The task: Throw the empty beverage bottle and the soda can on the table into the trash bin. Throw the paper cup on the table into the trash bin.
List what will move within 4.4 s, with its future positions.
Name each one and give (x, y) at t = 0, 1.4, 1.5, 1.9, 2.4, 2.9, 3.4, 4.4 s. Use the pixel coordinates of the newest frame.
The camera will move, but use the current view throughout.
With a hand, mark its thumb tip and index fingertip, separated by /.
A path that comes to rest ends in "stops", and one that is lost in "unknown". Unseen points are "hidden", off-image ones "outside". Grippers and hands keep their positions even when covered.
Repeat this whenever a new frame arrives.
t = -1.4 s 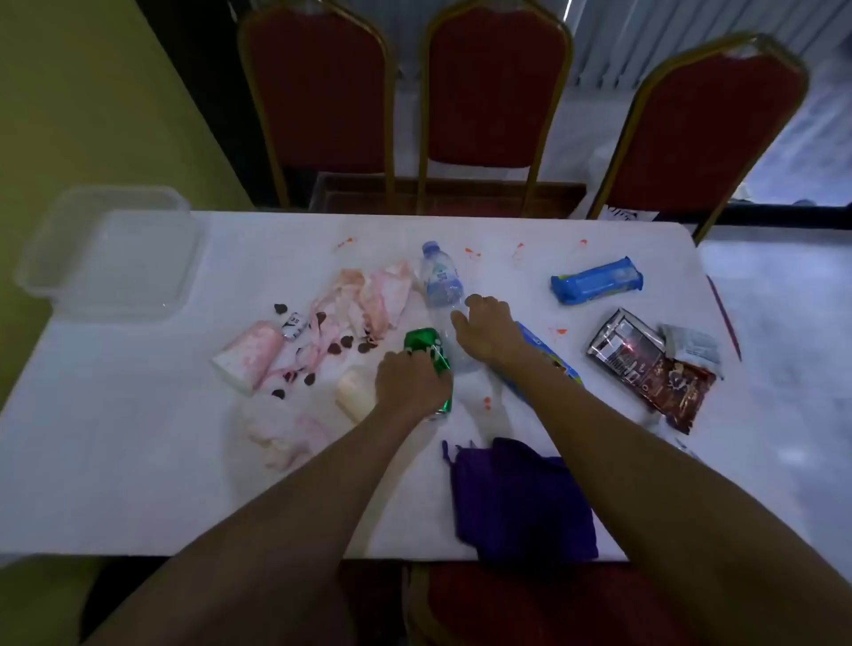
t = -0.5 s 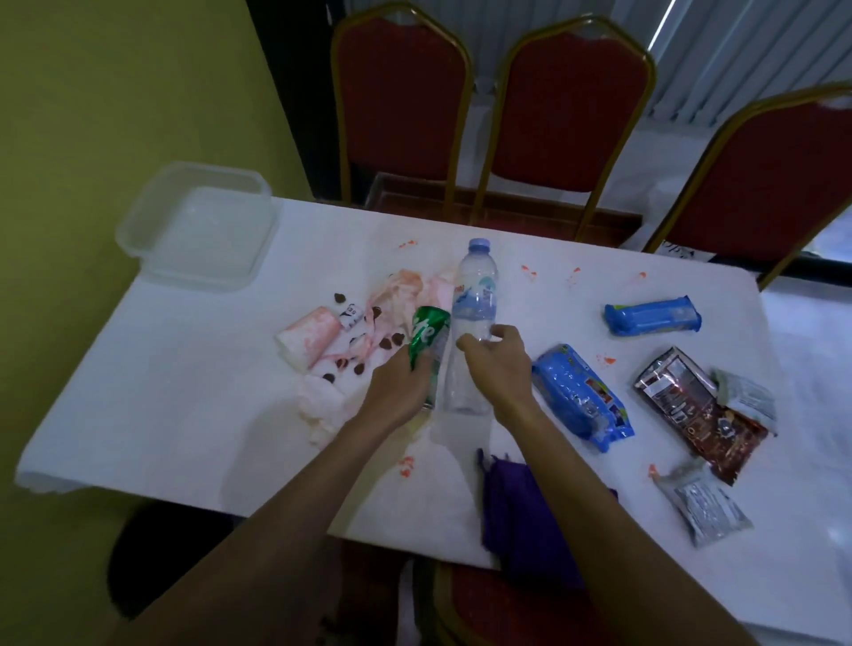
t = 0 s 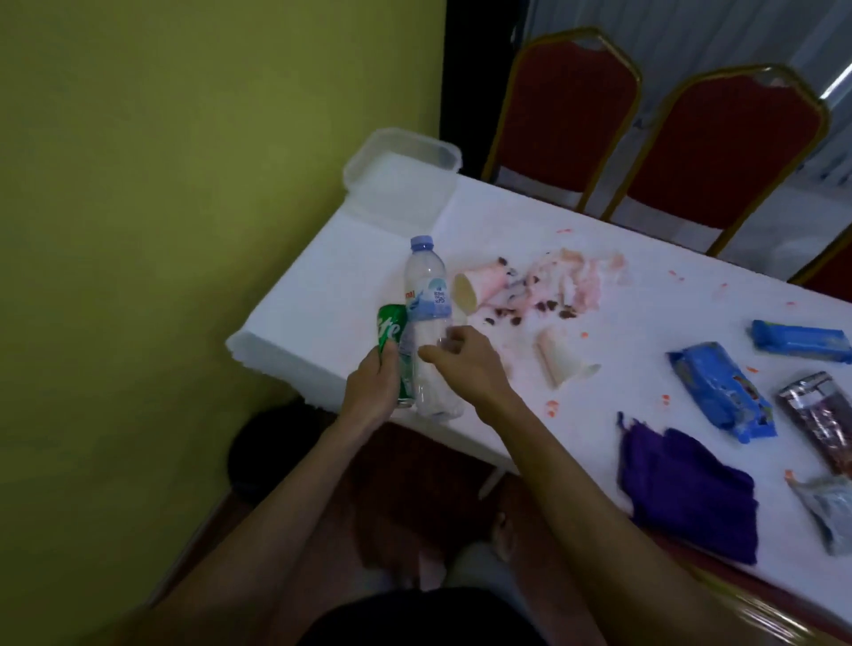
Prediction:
clear plastic water bottle with blue cap: (430, 326) (272, 444) (274, 445) (262, 448) stops
green soda can: (395, 349) (244, 457) (252, 463) hidden hidden hidden hidden hidden
left hand: (390, 336)/(398, 349) (253, 457)/(247, 457) (258, 461)/(249, 460) (241, 461)/(245, 451) (247, 435)/(252, 413) (383, 387)/(399, 372) (487, 353)/(503, 346) (539, 289)/(543, 280)
right hand: (420, 347)/(446, 329) (267, 465)/(268, 448) (272, 463)/(273, 447) (276, 456)/(277, 441) (276, 425)/(283, 406) (416, 389)/(419, 376) (523, 355)/(523, 348) (546, 349)/(578, 336)

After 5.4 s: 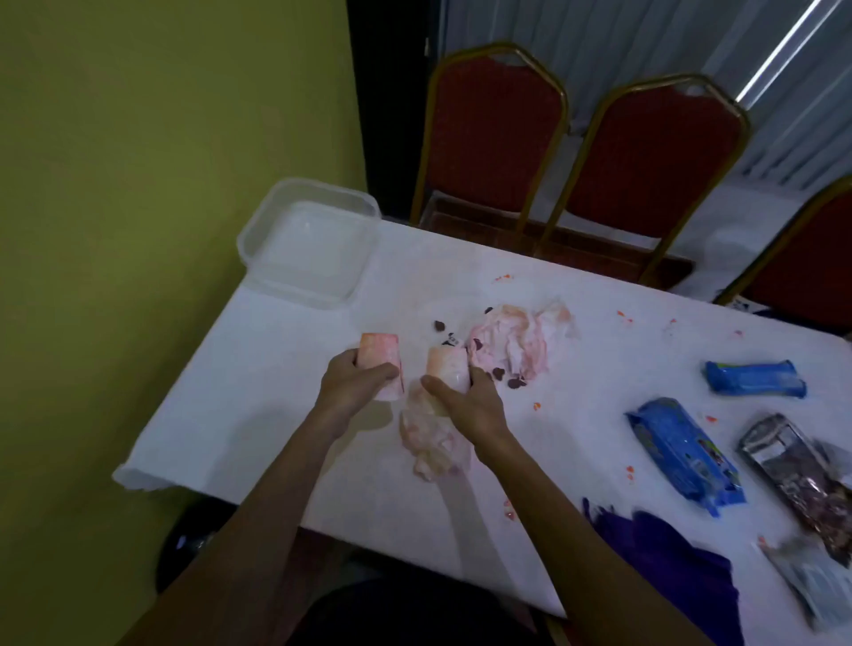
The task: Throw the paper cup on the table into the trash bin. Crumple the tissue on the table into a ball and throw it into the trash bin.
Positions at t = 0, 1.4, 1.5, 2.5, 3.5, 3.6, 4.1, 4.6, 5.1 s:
pink-stained paper cup: (381, 365) (119, 627) (146, 606) (143, 608) hidden hidden hidden hidden hidden
white paper cup: (447, 376) (181, 557) (199, 548) (256, 524) (256, 524) (256, 524) (256, 524) hidden hidden
pink-stained white tissue: (513, 341) (513, 341) (513, 341) (513, 341) (513, 341) (513, 341) (513, 341) (437, 394) (428, 377)
left hand: (397, 370)/(384, 360) (113, 620)/(99, 627) (145, 594)/(130, 606) (127, 595)/(113, 578) (252, 475)/(266, 451) (288, 462)/(302, 441) (400, 463)/(406, 427) (435, 401)/(450, 389) (414, 362)/(427, 351)
right hand: (427, 375)/(455, 368) (100, 616)/(142, 567) (133, 599)/(168, 555) (149, 552)/(152, 523) (321, 446)/(317, 433) (371, 446)/(374, 428) (447, 453)/(442, 450) (463, 403)/(468, 381) (498, 375)/(490, 367)

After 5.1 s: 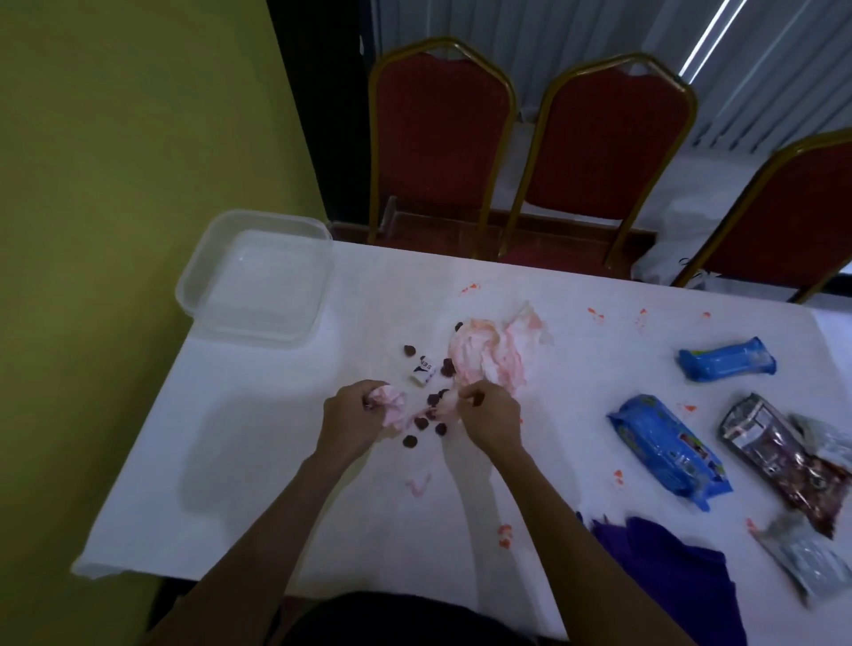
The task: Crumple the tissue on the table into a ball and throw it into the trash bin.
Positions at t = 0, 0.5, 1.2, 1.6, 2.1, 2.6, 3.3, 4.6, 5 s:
pink-stained white tissue: (399, 405) (448, 385) (444, 378) (449, 375) (450, 378) (449, 379) (439, 375) (461, 367) (422, 385)
left hand: (379, 406)/(391, 391) (462, 386)/(462, 367) (403, 381)/(410, 371) (410, 382)/(419, 373) (414, 378)/(423, 369) (416, 382)/(425, 374) (404, 381)/(404, 371) (462, 358)/(462, 355) (422, 368)/(428, 357)
right hand: (469, 403)/(460, 394) (456, 379)/(469, 369) (447, 406)/(445, 414) (449, 399)/(449, 404) (460, 411)/(470, 400) (466, 402)/(466, 408) (458, 407)/(453, 403) (446, 369)/(452, 362) (448, 369)/(460, 353)

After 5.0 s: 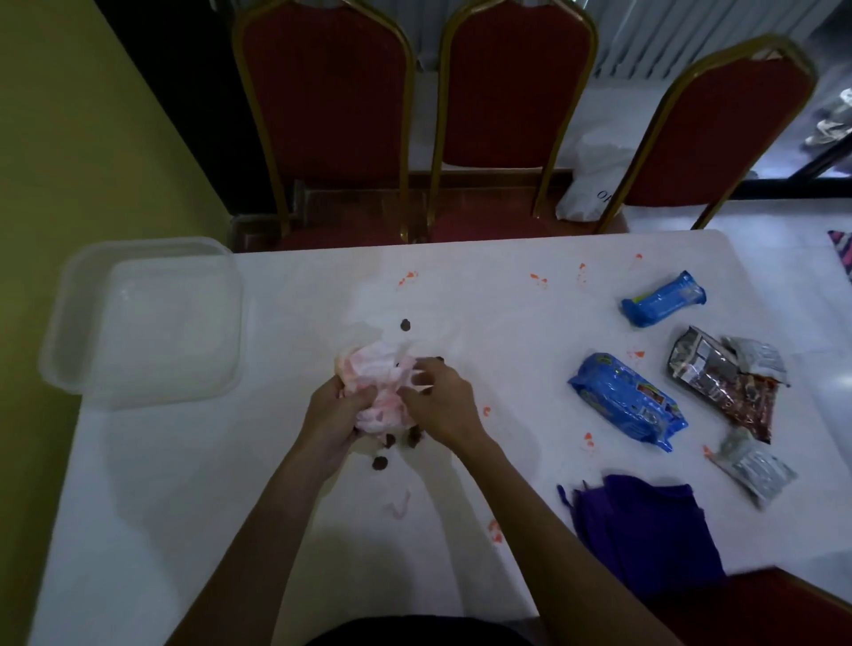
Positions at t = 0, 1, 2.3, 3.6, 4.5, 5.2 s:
pink-stained white tissue: (378, 386) (295, 435) (295, 540) outside outside outside
left hand: (374, 389)/(378, 374) (296, 432)/(290, 422) (306, 534)/(298, 516) outside outside outside
right hand: (403, 384)/(412, 361) (376, 395)/(377, 381) (316, 542)/(319, 529) outside outside outside

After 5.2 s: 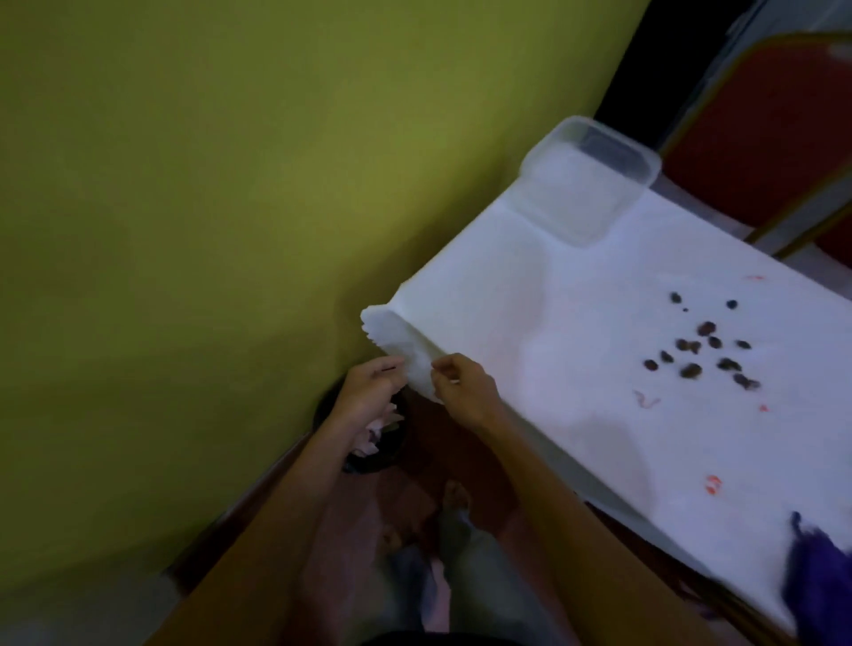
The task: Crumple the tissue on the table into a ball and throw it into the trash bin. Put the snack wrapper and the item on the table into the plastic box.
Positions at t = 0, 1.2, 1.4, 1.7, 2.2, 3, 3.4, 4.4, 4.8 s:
clear plastic box: (586, 178) (586, 178) (586, 178) (586, 178) (579, 185) (689, 255) (789, 408) outside outside
left hand: (404, 373)/(408, 360) (637, 338)/(640, 328) (629, 298)/(628, 290) (612, 234)/(606, 232) (587, 200)/(566, 211) (647, 267)/(638, 254) (739, 406)/(733, 387) outside outside
right hand: (435, 372)/(433, 365) (683, 328)/(670, 321) (669, 299)/(659, 294) (655, 253)/(648, 251) (639, 223)/(632, 224) (808, 262)/(812, 263) outside outside outside

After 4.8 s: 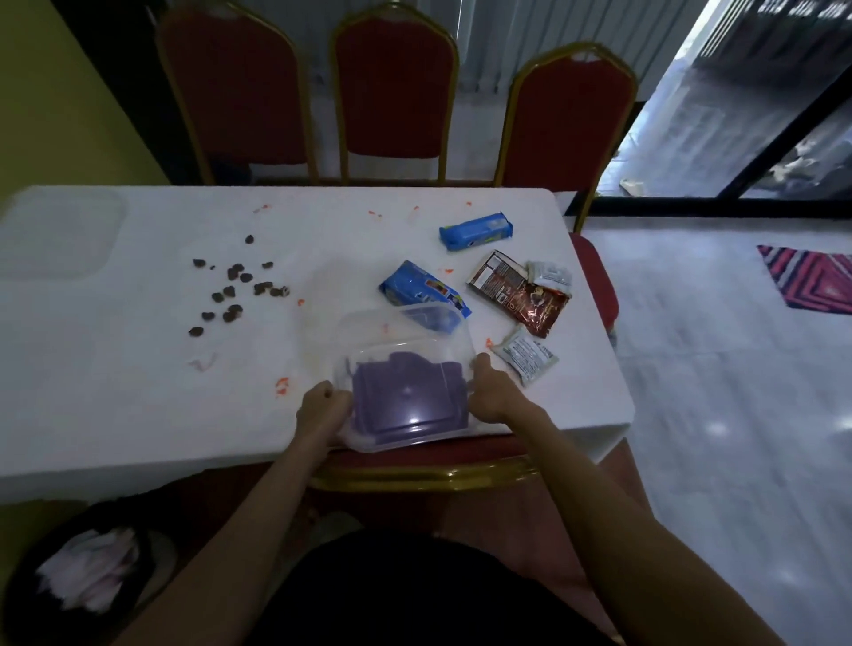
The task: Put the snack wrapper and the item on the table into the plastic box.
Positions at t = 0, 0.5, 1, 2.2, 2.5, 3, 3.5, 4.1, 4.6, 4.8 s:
large blue snack pack: (425, 294) (425, 294) (421, 295) (413, 288) (414, 383) (431, 421) stops
left hand: (347, 400)/(341, 408) (349, 386)/(340, 384) (364, 332)/(363, 312) (361, 389)/(376, 372) (359, 393)/(350, 354) (409, 409)/(414, 403) (421, 359)/(434, 340) (459, 250)/(466, 238) (474, 237)/(471, 222) (472, 241)/(467, 232)
right hand: (471, 395)/(476, 369) (451, 368)/(465, 356) (438, 282)/(449, 282) (441, 273)/(450, 281) (428, 360)/(438, 359) (438, 403)/(422, 398) (455, 331)/(452, 331) (505, 242)/(502, 244) (498, 238)/(495, 249) (504, 235)/(499, 243)

